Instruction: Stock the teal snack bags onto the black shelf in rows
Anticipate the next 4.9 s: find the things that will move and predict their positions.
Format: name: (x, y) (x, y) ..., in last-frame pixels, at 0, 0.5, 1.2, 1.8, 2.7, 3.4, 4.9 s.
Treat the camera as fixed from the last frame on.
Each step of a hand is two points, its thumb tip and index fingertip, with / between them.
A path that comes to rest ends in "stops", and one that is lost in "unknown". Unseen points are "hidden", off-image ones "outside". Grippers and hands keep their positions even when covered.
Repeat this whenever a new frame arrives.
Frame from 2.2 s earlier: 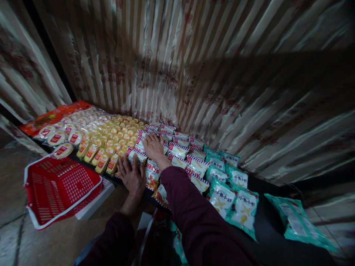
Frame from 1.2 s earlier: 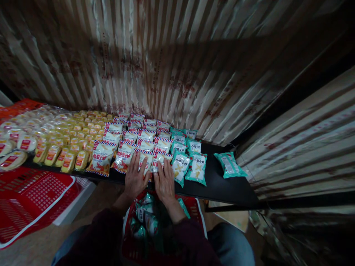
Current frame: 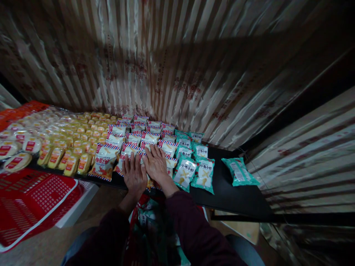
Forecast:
left hand: (142, 165)/(139, 153) (149, 168)/(145, 155) (181, 185)/(181, 171) (184, 184)/(183, 170) (179, 157)/(175, 146) (183, 150)/(180, 141) (205, 183)/(208, 170)
right hand: (144, 156)/(145, 148) (171, 168)/(173, 155) (187, 180)/(188, 167) (188, 158)/(188, 148) (175, 141)/(175, 135) (184, 140)/(184, 136) (214, 159)/(212, 153)

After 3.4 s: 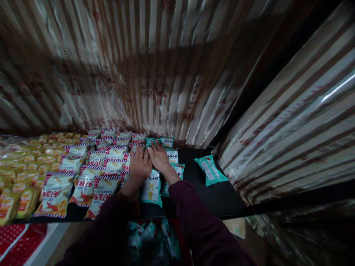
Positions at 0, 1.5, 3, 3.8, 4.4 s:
teal snack bag: (176, 176) (172, 180) (170, 179) (169, 177) (167, 176)
left hand: (149, 159)/(147, 149) (174, 190)/(176, 175) (170, 191)/(170, 178) (157, 209)/(158, 194) (157, 210)/(158, 194)
right hand: (149, 148)/(151, 144) (181, 163)/(181, 155) (177, 169)/(175, 163) (178, 186)/(184, 175) (171, 190)/(176, 176)

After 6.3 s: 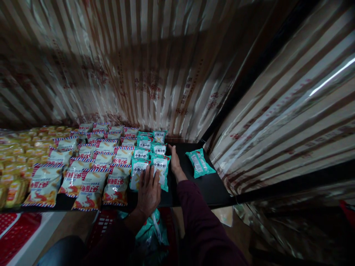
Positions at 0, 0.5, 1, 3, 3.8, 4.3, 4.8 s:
left hand: (159, 184)/(160, 171) (160, 185)/(159, 171) (160, 184)/(159, 171) (158, 191)/(157, 176) (159, 191)/(158, 177) (145, 237)/(153, 219) (121, 258)/(124, 240)
right hand: (175, 146)/(167, 145) (174, 143)/(164, 144) (176, 139)/(165, 139) (174, 163)/(168, 158) (171, 160)/(165, 159) (173, 186)/(171, 177) (135, 264)/(133, 254)

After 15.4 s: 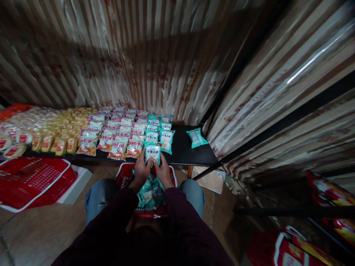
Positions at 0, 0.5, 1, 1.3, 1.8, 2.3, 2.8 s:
teal snack bag: (153, 154) (152, 148) stops
left hand: (152, 159)/(147, 150) (151, 152)/(146, 143) (152, 153)/(148, 143) (152, 152)/(148, 142) (151, 151)/(149, 142) (153, 156)/(149, 145) (152, 155)/(150, 145)
right hand: (155, 160)/(157, 152) (155, 153)/(156, 148) (155, 152)/(160, 146) stops

